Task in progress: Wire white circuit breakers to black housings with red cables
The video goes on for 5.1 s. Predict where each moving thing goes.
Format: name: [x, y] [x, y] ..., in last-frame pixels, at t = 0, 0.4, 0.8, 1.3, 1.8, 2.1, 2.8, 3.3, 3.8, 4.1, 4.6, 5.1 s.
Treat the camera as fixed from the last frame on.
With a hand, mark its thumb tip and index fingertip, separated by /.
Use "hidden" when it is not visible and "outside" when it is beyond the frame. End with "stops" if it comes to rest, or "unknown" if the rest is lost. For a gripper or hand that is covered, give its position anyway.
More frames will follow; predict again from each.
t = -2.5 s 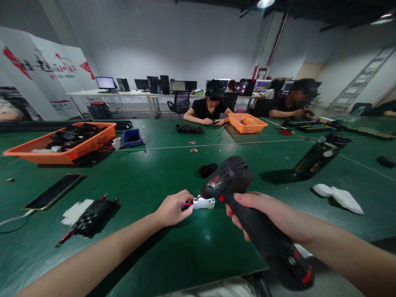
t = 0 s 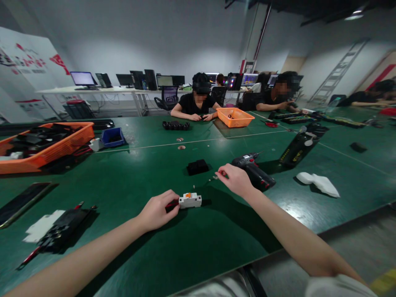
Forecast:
red cable with ring terminal: [223, 174] [209, 192] [208, 195] [206, 194] [206, 193] [206, 195] [206, 197] [207, 195] stops
right hand: [217, 175]/[219, 175] [213, 193]/[210, 190] [212, 193]/[212, 194] [210, 193]/[209, 193] [211, 193]/[210, 192] [210, 194]/[209, 194] [208, 196]/[207, 195] [208, 195]/[207, 195] [208, 198]/[205, 195] [210, 196]/[208, 195] stops

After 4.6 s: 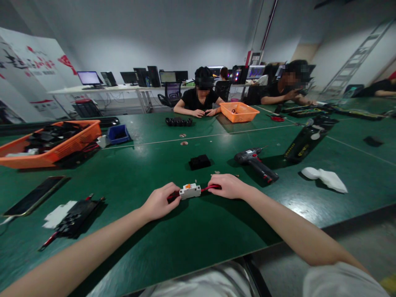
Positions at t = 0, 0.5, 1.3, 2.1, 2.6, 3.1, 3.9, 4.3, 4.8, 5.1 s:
black and red cordless drill: [255, 163] [255, 163] [255, 163] [253, 164] [254, 164] [250, 199] [236, 205] [234, 210] [229, 208] [235, 195]
red cable with ring terminal: [211, 186] [209, 188] [210, 189] [203, 191] stops
right hand: [210, 190]/[210, 189] [210, 189]/[210, 189] [210, 190]/[208, 191] [246, 165]/[255, 163] [247, 162]/[253, 166] [246, 195]/[235, 200] [230, 199]/[225, 208] [229, 203]/[222, 210] [220, 208]/[219, 211] [227, 195]/[224, 196]

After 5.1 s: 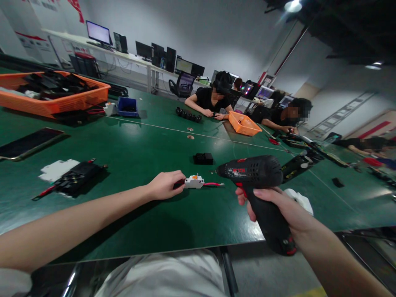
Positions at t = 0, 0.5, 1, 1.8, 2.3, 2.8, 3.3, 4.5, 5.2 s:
black and red cordless drill: [260, 191] [255, 176] [251, 176] [255, 178] stops
red cable with ring terminal: [179, 182] [180, 182] [179, 182] [177, 180] [176, 180] [176, 181] [162, 176] [155, 175] [155, 175]
red cable with ring terminal: [213, 184] [213, 184] [213, 184] [210, 182] [214, 184] [213, 183] [205, 185] stops
left hand: [184, 186]/[185, 183] [184, 185]/[184, 182] [184, 184]/[184, 181] [185, 183]/[186, 180] [186, 181]/[186, 178] [183, 180]/[188, 172] [191, 189]/[202, 183] [189, 186]/[192, 182] [189, 184]/[192, 182]
right hand: [252, 190]/[240, 192] [244, 172]/[248, 176] [245, 173]/[256, 175] [211, 184]/[209, 183] [212, 185]/[210, 186] [210, 186]/[209, 185] [200, 186]/[200, 186] [219, 172]/[219, 167] [215, 170]/[215, 161]

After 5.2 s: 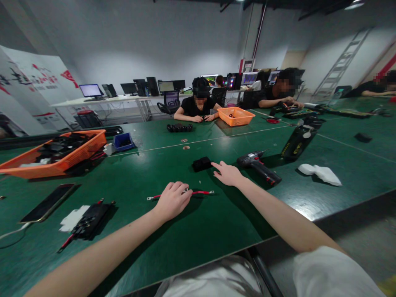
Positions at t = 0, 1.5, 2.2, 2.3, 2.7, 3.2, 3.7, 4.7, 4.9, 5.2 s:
red cable with ring terminal: [155, 197] [155, 197] [147, 199] stops
red cable with ring terminal: [203, 192] [203, 192] [193, 186] [193, 185] [193, 186] [193, 186] [191, 185] stops
black plastic housing: [202, 164] [213, 168] [219, 181] [220, 181] [218, 182] [217, 183] [214, 183] [210, 186] stops
left hand: [190, 195]/[192, 192] [188, 195]/[190, 192] [181, 189]/[183, 186] stops
right hand: [215, 172]/[212, 163] [217, 164]/[218, 164] [220, 171]/[219, 174] [220, 168]/[219, 174] [216, 171]/[218, 176] [216, 172]/[220, 178] [213, 173]/[218, 180] [224, 176]/[223, 174] [224, 174]/[224, 174] [215, 175]/[215, 174]

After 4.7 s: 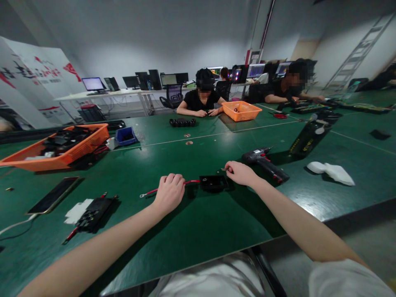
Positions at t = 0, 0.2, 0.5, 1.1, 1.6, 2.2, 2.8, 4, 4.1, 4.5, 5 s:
black plastic housing: [213, 183] [213, 183] [213, 183] [204, 185] [204, 185] [204, 185] [205, 184] [210, 183] stops
right hand: [228, 172]/[226, 170] [228, 171]/[228, 170] [219, 171]/[219, 170] [203, 178]/[200, 177] [202, 179]/[200, 179] [203, 180]/[201, 180] [205, 192]/[200, 181] [209, 190]/[203, 180] [209, 190]/[203, 180] [209, 190]/[204, 181] [209, 192]/[204, 183]

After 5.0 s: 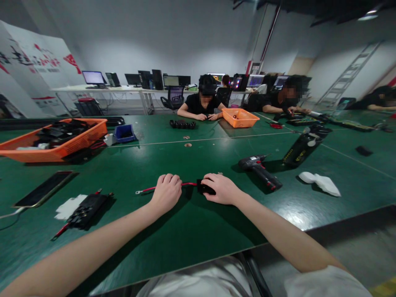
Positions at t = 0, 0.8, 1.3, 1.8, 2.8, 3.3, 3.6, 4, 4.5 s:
right hand: [206, 194]/[202, 185] [207, 194]/[202, 183] [207, 194]/[202, 183] [207, 195]/[202, 182] [207, 195]/[201, 179] [207, 196]/[202, 179] [208, 190]/[203, 178] [216, 177]/[208, 175] [214, 174]/[208, 174]

